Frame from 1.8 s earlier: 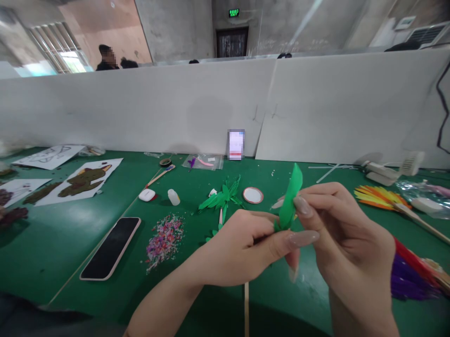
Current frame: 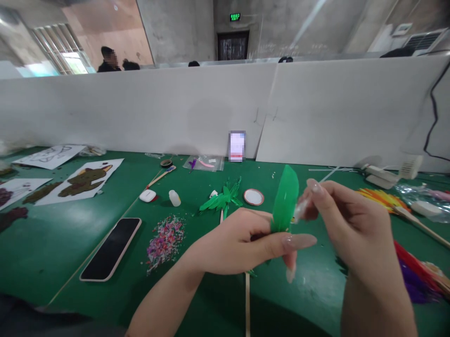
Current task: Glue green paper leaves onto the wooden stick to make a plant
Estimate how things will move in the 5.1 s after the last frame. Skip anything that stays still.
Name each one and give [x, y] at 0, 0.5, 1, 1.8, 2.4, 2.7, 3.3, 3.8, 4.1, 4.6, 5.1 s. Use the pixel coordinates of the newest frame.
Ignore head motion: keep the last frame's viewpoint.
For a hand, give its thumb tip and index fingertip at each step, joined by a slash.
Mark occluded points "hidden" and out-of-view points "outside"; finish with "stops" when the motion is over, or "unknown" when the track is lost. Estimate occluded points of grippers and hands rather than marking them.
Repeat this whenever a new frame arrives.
green feather-shaped leaf: [285, 200] [315, 202] [333, 208] [322, 220] [317, 219] [324, 219] [321, 218] [319, 219] [322, 216] [319, 211] [326, 211]
left hand: [309, 242]/[295, 281] [291, 238]/[276, 240] [275, 195]/[271, 214] [267, 193]/[266, 204] [257, 187]/[263, 207] [271, 195]/[268, 206] [260, 189]/[266, 207] [264, 192]/[266, 207] [267, 194]/[269, 206] [262, 195]/[269, 205] [270, 200]/[272, 207]
right hand: [307, 194]/[305, 204] [308, 191]/[303, 207] [353, 190]/[323, 205] [297, 210]/[310, 194] [295, 212]/[302, 196] [303, 209]/[307, 189] [302, 208]/[307, 191] [300, 207]/[309, 188] [302, 203]/[309, 186] [304, 201]/[301, 180] [305, 197]/[303, 179]

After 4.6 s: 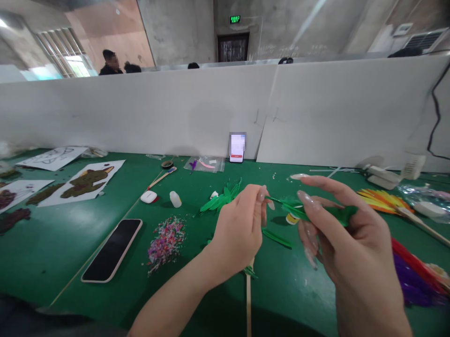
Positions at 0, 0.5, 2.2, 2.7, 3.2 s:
green feather-shaped leaf: [320, 213] [327, 212] [333, 228] [333, 227] [343, 233]
left hand: [263, 196]/[269, 206] [270, 201]/[272, 208] [266, 191]/[272, 210] [265, 188]/[269, 208] [273, 196]/[267, 215]
right hand: [304, 203]/[301, 181] [305, 198]/[304, 180] [306, 223]/[319, 198] [307, 219]/[322, 196] unknown

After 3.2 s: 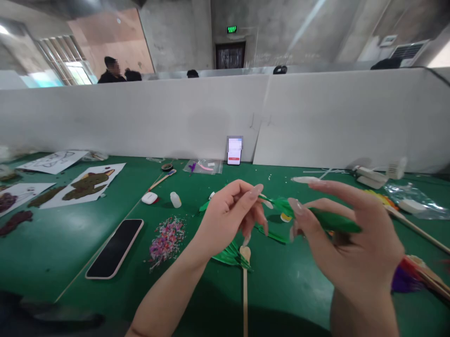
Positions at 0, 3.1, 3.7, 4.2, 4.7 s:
green feather-shaped leaf: [315, 215] hidden hidden hidden outside

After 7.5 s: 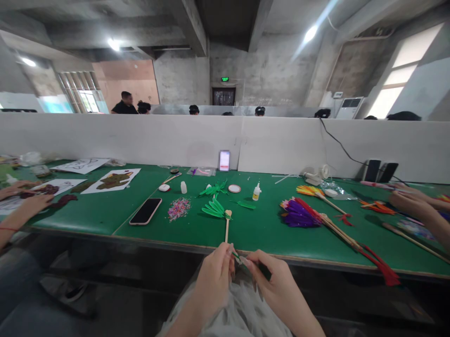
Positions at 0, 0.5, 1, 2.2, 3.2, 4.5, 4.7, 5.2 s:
green feather-shaped leaf: [247, 261] [253, 272] [259, 297] [255, 256] [252, 247] stops
left hand: [230, 250]/[234, 266] [236, 267]/[240, 279] [243, 303]/[239, 318] [219, 232]/[218, 246] [208, 208]/[214, 213] [240, 231]/[239, 246] [239, 230]/[239, 245] [239, 231]/[243, 241]
right hand: [247, 259]/[247, 274] [248, 267]/[248, 280] [249, 290]/[247, 300] [256, 249]/[255, 260] [254, 243]/[256, 228] [255, 240]/[258, 224] stops

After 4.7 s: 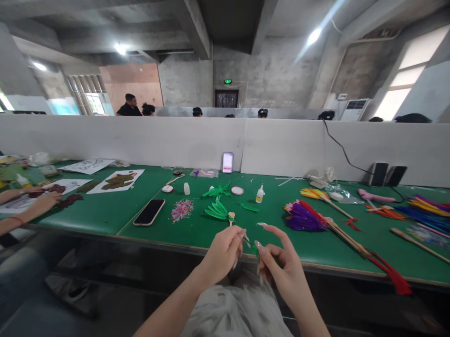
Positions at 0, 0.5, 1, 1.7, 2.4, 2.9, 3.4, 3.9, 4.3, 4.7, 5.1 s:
green feather-shaped leaf: [259, 252] [261, 250] [259, 252] [259, 252] [262, 248] [258, 243] [256, 249] [258, 251] stops
left hand: [244, 233]/[243, 248] [244, 233]/[248, 244] [243, 233]/[244, 247] [242, 233]/[246, 245] [210, 213]/[208, 226] [221, 221]/[225, 210] [241, 229]/[240, 237] [245, 233]/[244, 237] [241, 230]/[244, 236] [243, 232]/[241, 239] [245, 236]/[242, 241]
right hand: [260, 244]/[262, 228] [262, 242]/[264, 228] [261, 247]/[264, 230] [260, 245]/[264, 230] [268, 241]/[267, 230] [262, 237]/[256, 225] [252, 246]/[252, 226] [254, 248]/[255, 225] [254, 250]/[256, 225] [255, 250]/[261, 222] [259, 252]/[256, 225]

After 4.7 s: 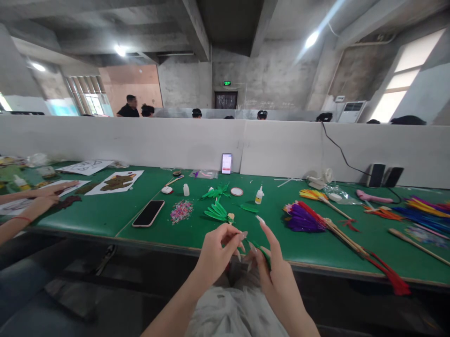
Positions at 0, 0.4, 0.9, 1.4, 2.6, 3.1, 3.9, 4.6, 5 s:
green feather-shaped leaf: [259, 251] [260, 252] [260, 250] [256, 252] [255, 251] [258, 251] [254, 249] [256, 244] [249, 240]
left hand: [243, 233]/[241, 240] [245, 237]/[242, 242] [243, 235]/[247, 241] [246, 241]/[247, 240] [250, 241]/[249, 238] [244, 234]/[248, 241] [235, 233]/[240, 235] [206, 208]/[206, 220] [222, 222]/[226, 220]
right hand: [255, 251]/[261, 223] [259, 253]/[256, 225] [267, 245]/[266, 223] [261, 244]/[261, 227] [258, 245]/[258, 227] [259, 244]/[255, 227] [256, 244]/[250, 229] [259, 246]/[251, 231] [250, 239]/[245, 229]

